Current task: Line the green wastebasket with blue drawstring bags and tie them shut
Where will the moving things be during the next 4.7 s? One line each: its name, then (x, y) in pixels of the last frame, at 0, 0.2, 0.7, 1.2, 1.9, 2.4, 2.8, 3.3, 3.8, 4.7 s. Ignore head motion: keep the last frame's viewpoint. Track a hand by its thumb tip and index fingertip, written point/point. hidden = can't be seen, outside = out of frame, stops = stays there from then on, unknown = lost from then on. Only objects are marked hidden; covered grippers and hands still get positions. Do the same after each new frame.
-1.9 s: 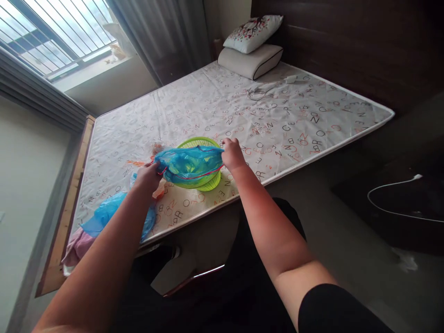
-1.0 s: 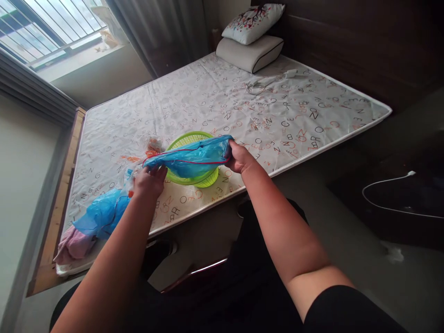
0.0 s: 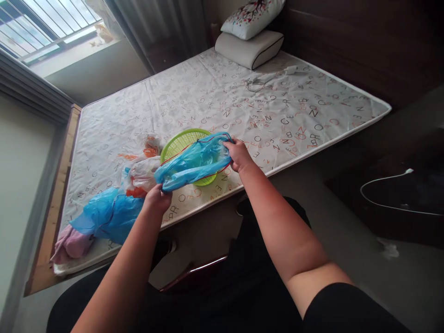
blue drawstring bag: (194, 164) (193, 168) (190, 167) (175, 190) (166, 199) (167, 202) (168, 205) (175, 209) (176, 196) (178, 189)
green plastic wastebasket: (190, 152) (190, 152) (190, 152) (190, 152) (190, 152) (143, 203) (144, 207) (150, 210) (157, 196) (145, 198)
left hand: (165, 182)/(164, 175) (171, 185)/(174, 178) (163, 177)/(159, 170) (144, 195)/(145, 188) (138, 193)/(139, 186) (137, 191)/(137, 182) (139, 186)/(141, 186) (148, 190)/(149, 189) (153, 195)/(153, 192) (150, 186)/(156, 188)
right hand: (220, 142)/(222, 141) (219, 146)/(220, 148) (217, 145)/(216, 139) (195, 157)/(196, 158) (178, 163)/(175, 156) (172, 163)/(174, 162) (167, 163)/(172, 161) (173, 174)/(179, 167) (176, 154)/(183, 156) (178, 209)/(180, 205)

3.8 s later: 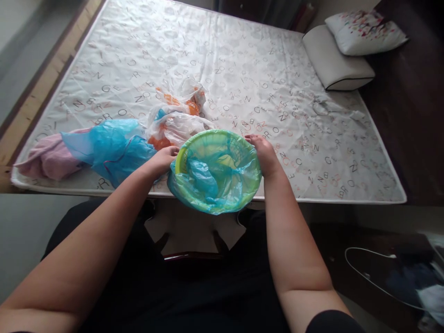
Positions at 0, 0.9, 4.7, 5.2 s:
blue drawstring bag: (215, 176) (220, 169) (234, 199) (231, 200)
green plastic wastebasket: (216, 172) (221, 173) (237, 190) (237, 190)
left hand: (190, 161)/(186, 156) (202, 152)/(198, 155) (216, 175)/(211, 176) (217, 177)/(216, 176)
right hand: (249, 134)/(244, 138) (207, 189)/(206, 184) (220, 189)/(215, 192) unknown

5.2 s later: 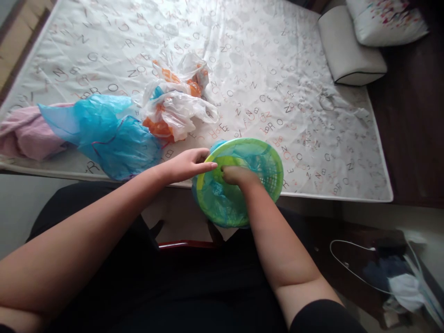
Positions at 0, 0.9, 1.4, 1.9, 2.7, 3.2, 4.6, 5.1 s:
blue drawstring bag: (232, 191) (230, 171) (233, 163) (233, 163) (233, 163) (233, 163) (212, 170) (221, 166)
green plastic wastebasket: (238, 182) (232, 163) (232, 162) (232, 162) (232, 162) (232, 162) (206, 172) (197, 180)
white plastic bag with orange print: (177, 112) (177, 112) (177, 112) (183, 87) (230, 124) (223, 163) stops
left hand: (219, 167)/(216, 166) (205, 144)/(202, 152) (183, 137)/(173, 122) (152, 97)/(149, 85) (209, 126)/(220, 129) (209, 139)/(213, 127) (188, 135)/(195, 142) (195, 140)/(194, 138)

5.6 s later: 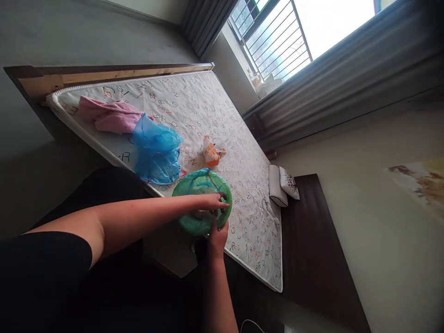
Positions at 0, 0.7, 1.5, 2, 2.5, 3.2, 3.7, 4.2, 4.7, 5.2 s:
blue drawstring bag: (199, 190) (214, 204) (217, 214) (216, 215) (219, 212) (220, 216) (219, 213) (214, 214) stops
green plastic wastebasket: (202, 203) (213, 200) stops
left hand: (229, 205)/(227, 201) (230, 187)/(228, 189) (252, 185)/(250, 190) (243, 203)/(245, 199) (242, 199)/(245, 201) (245, 206)/(249, 208) (246, 197)/(249, 195) (243, 214)/(251, 211) (244, 204)/(250, 208) (244, 215)/(244, 216)
right hand: (215, 217)/(222, 210) (260, 216)/(264, 213) (247, 193)/(251, 182) (267, 198)/(271, 200) (300, 209)/(291, 203) (267, 191)/(263, 198) (260, 193)/(255, 196) (269, 198)/(266, 206) (276, 201)/(267, 203) (275, 201)/(266, 206)

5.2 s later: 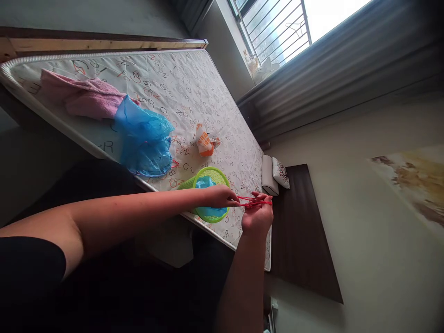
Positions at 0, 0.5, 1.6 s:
left hand: (239, 207)/(238, 208) (235, 216)/(231, 215) (237, 185)/(232, 188)
right hand: (270, 193)/(261, 199) (261, 195)/(260, 202) (238, 200)/(239, 194)

